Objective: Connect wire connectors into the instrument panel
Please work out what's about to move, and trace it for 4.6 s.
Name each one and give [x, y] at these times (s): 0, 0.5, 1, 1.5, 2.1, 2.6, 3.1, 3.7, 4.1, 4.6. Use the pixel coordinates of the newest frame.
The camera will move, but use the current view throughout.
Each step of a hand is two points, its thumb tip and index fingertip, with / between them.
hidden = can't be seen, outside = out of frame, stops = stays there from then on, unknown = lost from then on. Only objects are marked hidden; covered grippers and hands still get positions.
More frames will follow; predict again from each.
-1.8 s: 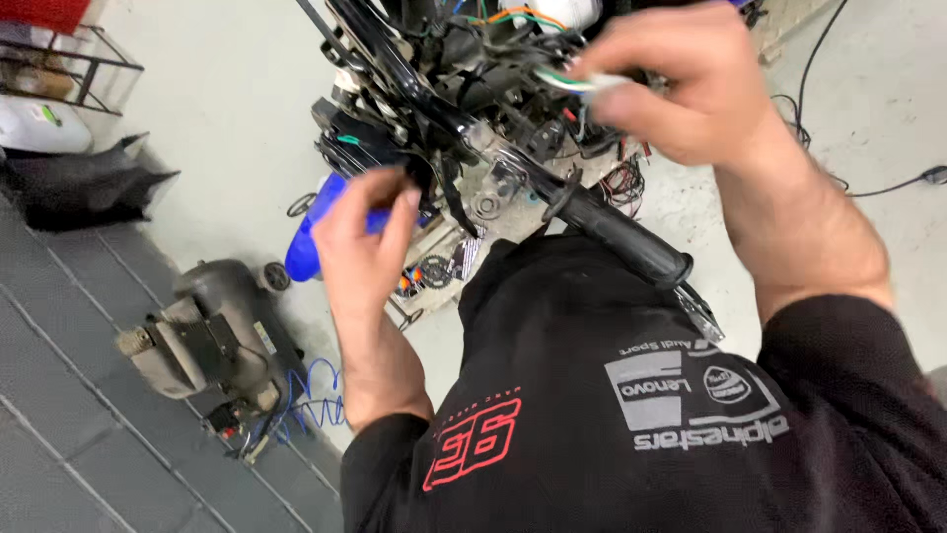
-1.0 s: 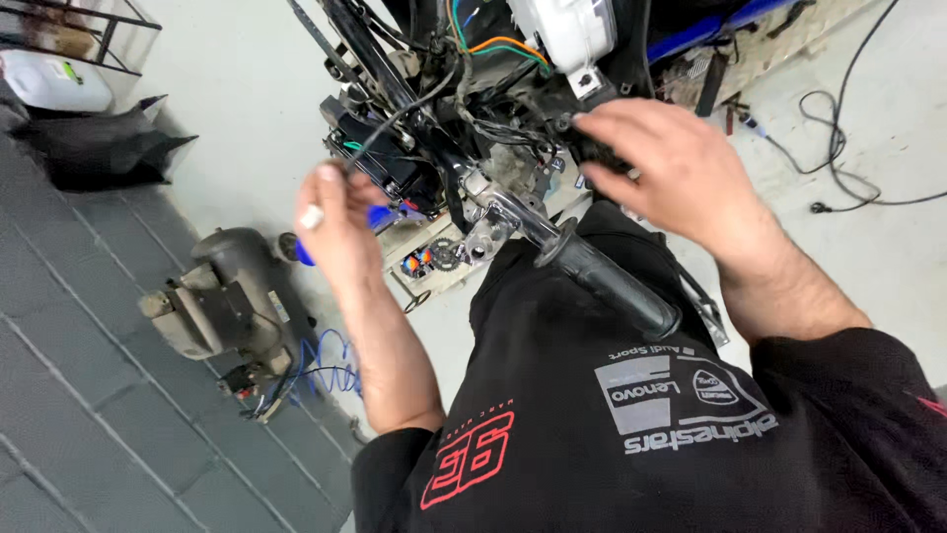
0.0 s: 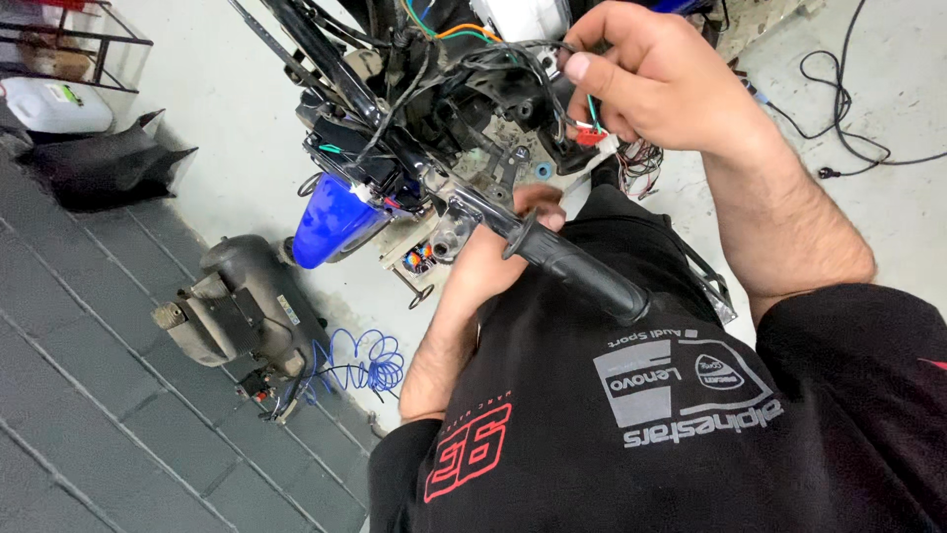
red connector with green wires: [589, 136] [615, 100] [618, 101] [633, 60] [621, 117] [616, 109] [609, 111] [608, 112] [607, 111] [617, 102]
black connector with orange and blue wires: [460, 177] [555, 167] [555, 149] [555, 166] [566, 170] [534, 178] [544, 182] [552, 194] [553, 195] [575, 192]
white connector with pale wires: [608, 144] [622, 120] [636, 96] [643, 78] [634, 113] [621, 107] hidden hidden hidden [635, 120]
left hand: [558, 222]/[563, 203] [567, 174]/[546, 157] [566, 158]/[549, 127] [555, 174]/[553, 151] [574, 178]/[554, 155] [540, 186]/[529, 165] [539, 190]/[544, 165] [548, 198]/[562, 183] [549, 202]/[566, 182] [575, 206]/[576, 173]
right hand: [567, 66]/[574, 64] [596, 64]/[584, 40] [602, 118]/[616, 84] [638, 37]/[610, 69] [646, 116]/[626, 62] [626, 112]/[617, 87] [622, 114]/[627, 89] [626, 116]/[623, 95] [624, 117]/[620, 98] [631, 103]/[630, 88]

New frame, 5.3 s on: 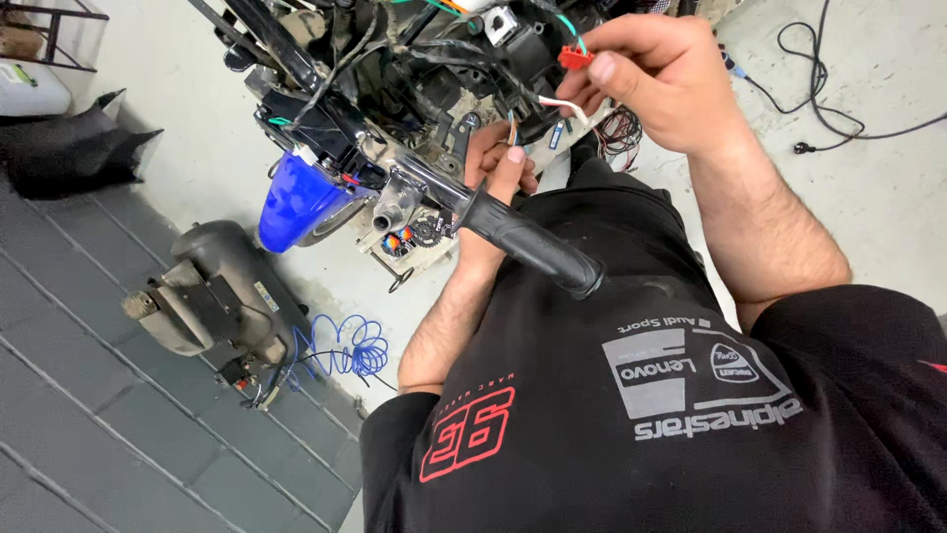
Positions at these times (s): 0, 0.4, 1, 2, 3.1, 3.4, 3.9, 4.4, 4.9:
instrument panel with black cover and white housing: [488, 12] [488, 12] [488, 12] outside outside outside outside outside outside
red connector with green wires: [574, 59] [566, 65] [576, 43] [519, 74] hidden hidden [528, 42] [542, 30] [548, 34]
white connector with pale wires: [582, 116] [582, 116] [582, 116] [533, 60] hidden hidden [556, 39] stops
left hand: [515, 155]/[511, 126] [518, 168]/[519, 141] [507, 160]/[510, 135] [544, 109]/[524, 79] [530, 43]/[498, 32] [509, 53]/[504, 46] [509, 42]/[523, 20] [532, 23]/[520, 7] [548, 27]/[503, 16]
right hand: [591, 61]/[571, 61] [585, 66]/[571, 67] [593, 38]/[574, 47] [560, 105]/[562, 35] [557, 85]/[573, 51] [560, 80]/[573, 52] [564, 75]/[576, 45] [577, 70]/[575, 42] [578, 69]/[576, 42]

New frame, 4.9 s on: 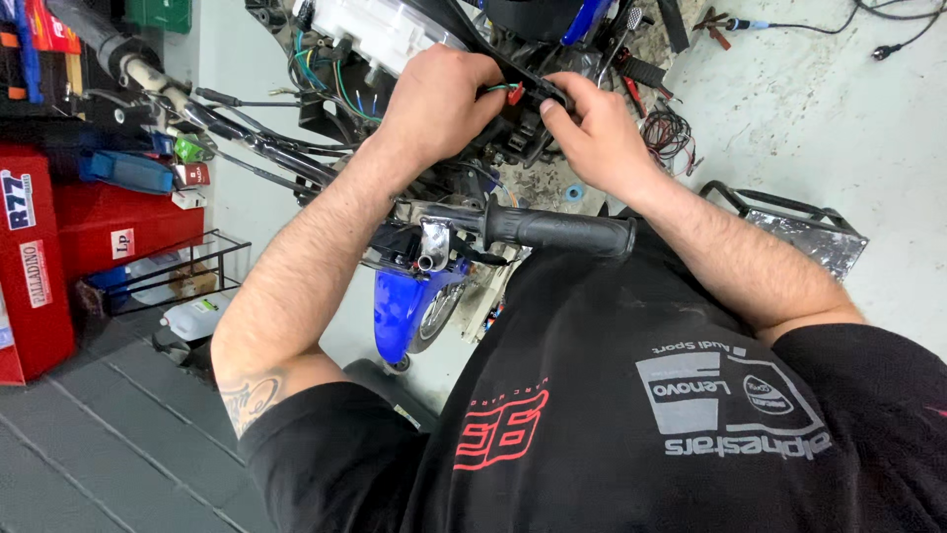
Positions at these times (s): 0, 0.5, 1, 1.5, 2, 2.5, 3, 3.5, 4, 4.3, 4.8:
red connector with green wires: [513, 93] [512, 85] [517, 102] [524, 113] [529, 111] [531, 118] [527, 123] [522, 152] [526, 142] stops
left hand: [511, 88]/[474, 100] [504, 82]/[475, 94] [509, 100]/[476, 107] [504, 106]/[481, 114] [510, 105]/[487, 114] [515, 114]/[487, 110] [518, 116]/[522, 98] [511, 149]/[516, 139] [517, 135]/[500, 137] [523, 159]/[522, 144] [520, 162]/[517, 152]
right hand: [547, 104]/[540, 87] [545, 102]/[542, 85] [545, 104]/[540, 87] [538, 114]/[540, 84] [538, 117]/[541, 89] [542, 119]/[541, 89] [541, 129]/[551, 94] [552, 134]/[589, 112] [516, 161]/[537, 142] [545, 146]/[537, 131] [542, 157]/[528, 136]

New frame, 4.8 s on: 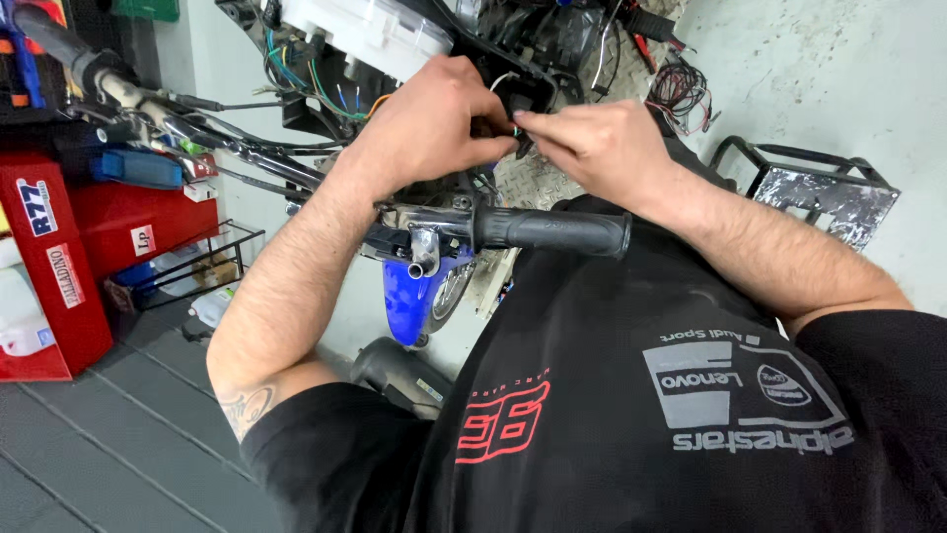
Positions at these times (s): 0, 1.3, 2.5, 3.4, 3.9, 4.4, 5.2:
red connector with green wires: [519, 132] [517, 127] [520, 125] [521, 125] [520, 124] [489, 31] [489, 31]
left hand: [511, 148]/[507, 137] [505, 140]/[503, 118] [504, 117]/[488, 118] [500, 123]/[505, 116] [499, 115]/[499, 118] [493, 60]/[497, 75] [472, 72]/[451, 84]
right hand: [534, 139]/[518, 119] [519, 142]/[537, 124] [537, 125]/[537, 112] [529, 129]/[537, 104] [536, 122]/[537, 111] [539, 109]/[544, 113] [702, 137]/[713, 137]

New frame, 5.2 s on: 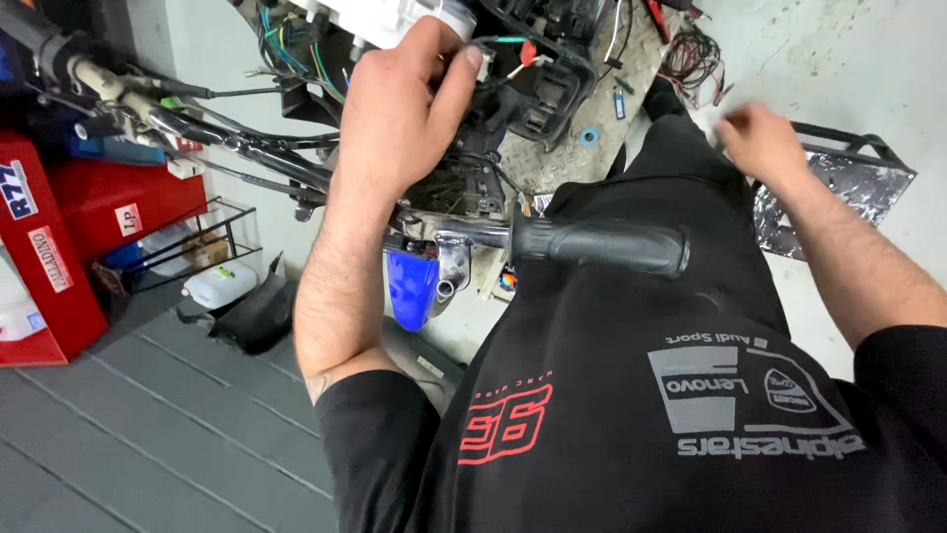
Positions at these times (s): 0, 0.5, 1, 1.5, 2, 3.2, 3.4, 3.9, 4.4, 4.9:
instrument panel with black cover and white housing: [377, 18] [460, 45] [375, 33] [375, 33] [375, 33] [400, 2] outside [386, 4] stops
black connector with orange and blue wires: hidden [551, 149] [551, 149] [559, 132] [561, 131] [543, 129] stops
left hand: [473, 58]/[449, 71] [434, 27]/[410, 75] [531, 98]/[527, 86] [536, 130]/[527, 109] [545, 136]/[535, 121] [525, 130]/[499, 133] [526, 128]/[506, 131] [518, 122]/[517, 111] [527, 122]/[512, 113] [527, 126]/[515, 122]
right hand: [712, 119]/[723, 118] [727, 172]/[749, 185] [755, 191]/[761, 214] [732, 223]/[733, 223] [740, 194]/[746, 205] [554, 140]/[557, 66] [550, 145]/[556, 72] [542, 135]/[557, 82] [548, 131]/[558, 84] [544, 137]/[551, 76]

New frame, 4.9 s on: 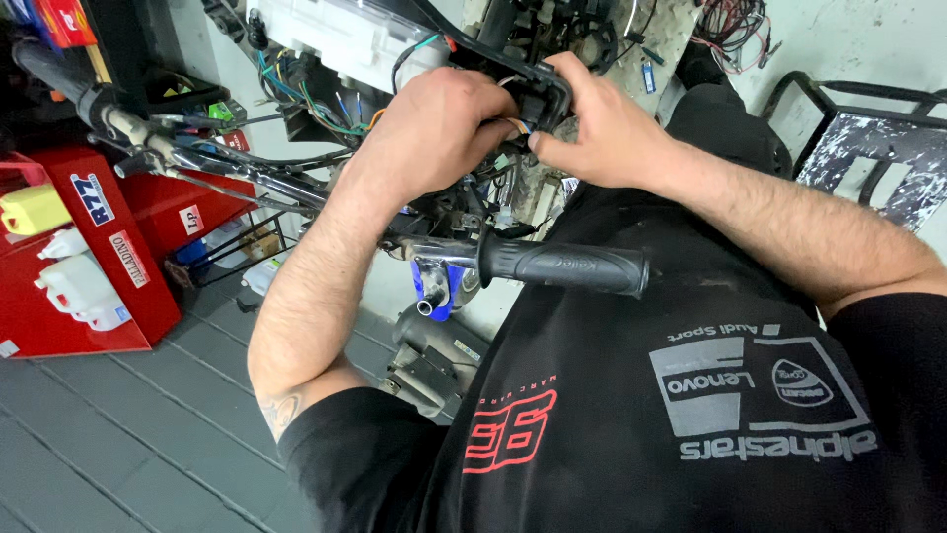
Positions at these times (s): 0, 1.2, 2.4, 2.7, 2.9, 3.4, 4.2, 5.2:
instrument panel with black cover and white housing: [348, 37] [349, 33] [346, 40] [353, 34] [349, 37] [367, 36] [362, 46] [363, 84]
red connector with green wires: [450, 41] [450, 41] [450, 41] [450, 41] [450, 41] [431, 27] [524, 135] [521, 130]
left hand: [513, 129]/[502, 125] [512, 125]/[493, 118] [509, 114]/[487, 109] [471, 115]/[473, 97] [443, 103]/[428, 81] [401, 75]/[386, 50] [492, 152]/[479, 149] [532, 262]/[529, 253]
right hand: [534, 137]/[540, 72] [540, 136]/[543, 96] [536, 128]/[543, 93] [535, 151]/[536, 92] [538, 147]/[534, 92] [538, 141]/[536, 92] [527, 156]/[552, 64] [550, 125]/[533, 124]

